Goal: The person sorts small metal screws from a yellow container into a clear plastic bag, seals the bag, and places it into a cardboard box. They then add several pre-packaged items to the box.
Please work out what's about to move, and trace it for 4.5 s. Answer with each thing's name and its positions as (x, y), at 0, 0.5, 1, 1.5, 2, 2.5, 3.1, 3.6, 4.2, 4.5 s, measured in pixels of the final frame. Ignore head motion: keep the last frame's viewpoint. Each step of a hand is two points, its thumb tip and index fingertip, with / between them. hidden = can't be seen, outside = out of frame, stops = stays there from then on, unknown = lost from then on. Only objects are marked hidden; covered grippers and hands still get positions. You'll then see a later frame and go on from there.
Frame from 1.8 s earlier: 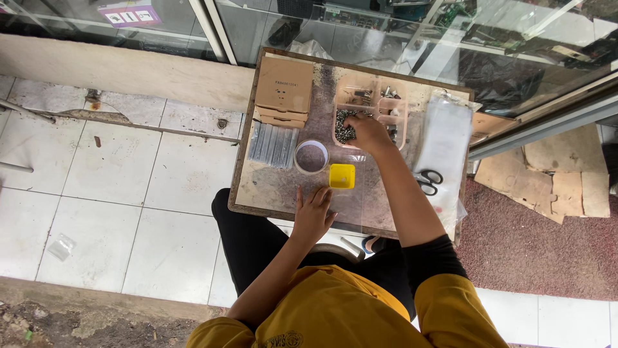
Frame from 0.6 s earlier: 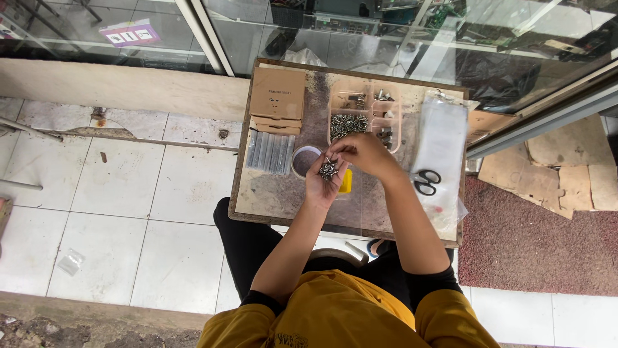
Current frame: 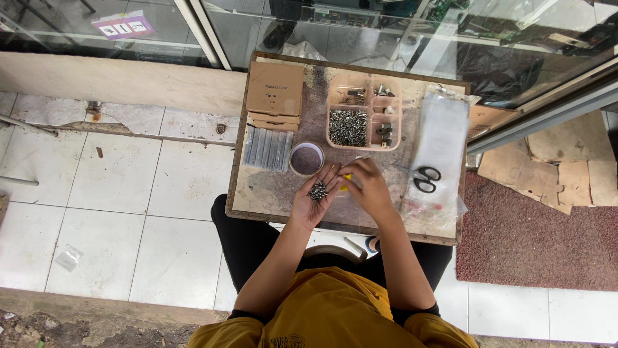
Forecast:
handful of small metal screws: (318, 191) (314, 198) (309, 200) stops
left hand: (317, 176)/(331, 162) (313, 182)/(325, 176) (308, 184)/(321, 169) (306, 185)/(320, 169) (305, 188)/(320, 170) (301, 187)/(316, 169) (307, 188)/(323, 171) (306, 189)/(319, 171) stops
right hand: (340, 179)/(339, 175) (318, 195)/(319, 185) (335, 179)/(333, 173) (335, 180)/(331, 171) (315, 199)/(319, 193) (340, 179)/(341, 173) (318, 200)/(322, 196) (337, 187)/(337, 181) (316, 202)/(314, 196) (318, 202)/(317, 200)

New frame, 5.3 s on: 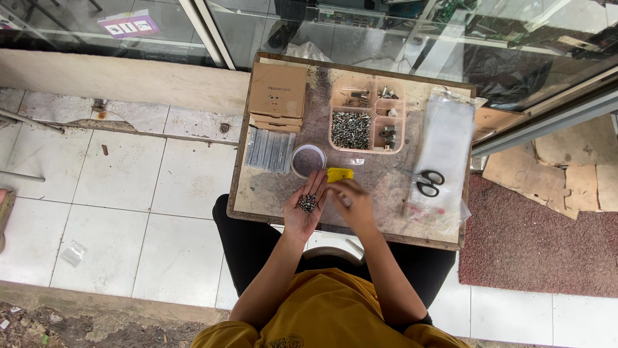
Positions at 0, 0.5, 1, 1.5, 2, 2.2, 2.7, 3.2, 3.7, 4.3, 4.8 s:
right hand: (330, 191)/(326, 185) (317, 205)/(317, 202) (318, 206)/(316, 200) (321, 200)/(319, 194) (334, 185)/(334, 179) (315, 205)/(316, 198) (313, 205)/(314, 203) (314, 201)/(316, 198) (330, 185)/(333, 180) (317, 199)/(315, 195) (320, 200)/(317, 198)

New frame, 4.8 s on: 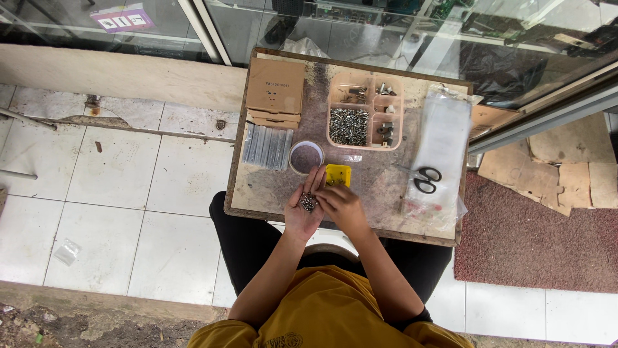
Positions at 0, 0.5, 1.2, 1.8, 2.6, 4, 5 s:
right hand: (318, 196)/(315, 194) (316, 200)/(316, 191) (329, 181)/(328, 174) (314, 194)/(312, 191) (307, 207)/(305, 205) (313, 198)/(315, 192) (344, 174)/(346, 170)

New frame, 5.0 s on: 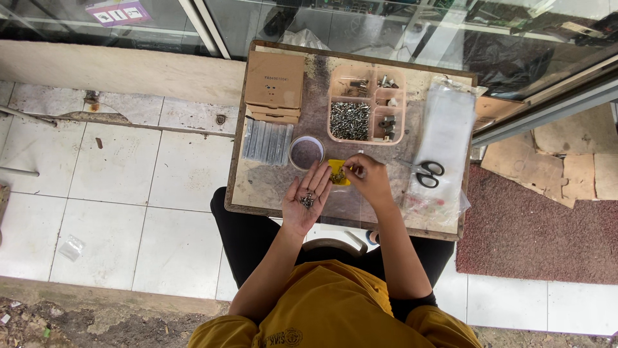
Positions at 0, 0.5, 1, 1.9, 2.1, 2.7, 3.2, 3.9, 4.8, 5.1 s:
handful of small metal screws: (307, 200) (306, 202) (305, 202) (302, 200) (304, 200) (306, 197) (306, 198) (303, 197) (329, 179) (337, 174)
right hand: (344, 170)/(346, 165) (312, 198)/(313, 195) (337, 169)/(336, 161) (315, 196)/(317, 192) (328, 175)/(330, 172) (312, 197)/(312, 191) (330, 176)/(327, 169) (328, 178)/(326, 171) (332, 171)/(336, 169) (349, 126)/(349, 122)

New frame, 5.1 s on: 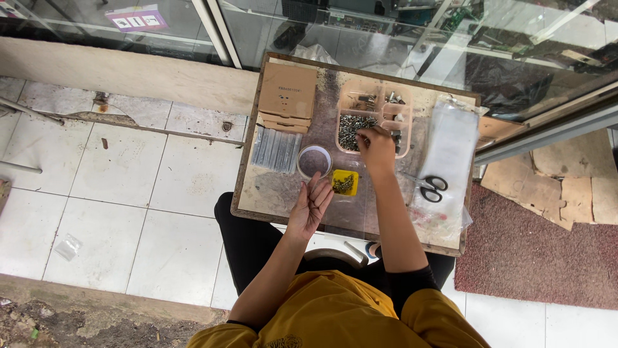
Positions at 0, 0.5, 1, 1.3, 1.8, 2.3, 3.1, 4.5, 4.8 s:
small bunch of metal screws: hidden hidden (352, 137) (352, 138) (319, 201) (321, 204) (314, 206) hidden (308, 211)
right hand: (358, 138)/(358, 134) (356, 140)/(355, 137) (350, 146)/(349, 137) (350, 141)/(350, 132) (323, 193)/(314, 189) (326, 194)/(319, 183) (346, 183)/(343, 180) (308, 217)/(309, 216) (313, 211)/(310, 205)

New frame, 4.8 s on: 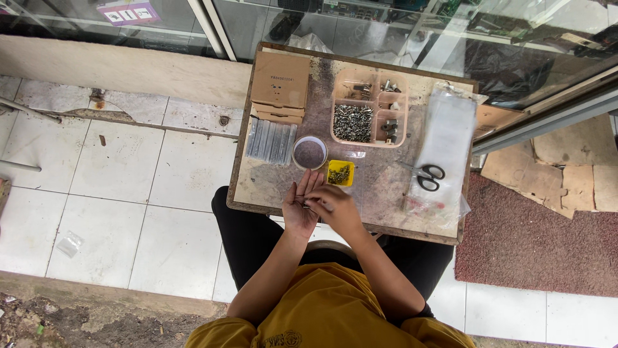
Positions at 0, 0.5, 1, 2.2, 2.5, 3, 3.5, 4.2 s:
left hand: (295, 184)/(308, 171) (292, 180)/(310, 163) (295, 180)/(313, 163) (297, 178)/(316, 161) (293, 178)/(314, 161) (291, 178)/(311, 160) (293, 179)/(315, 163) (278, 181)/(296, 163)
right hand: (307, 201)/(304, 196) (321, 193)/(316, 186) (313, 200)/(311, 197) (312, 198)/(310, 196) (334, 175)/(333, 169) (312, 203)/(314, 200) (330, 185)/(328, 182) (351, 133)/(349, 129)

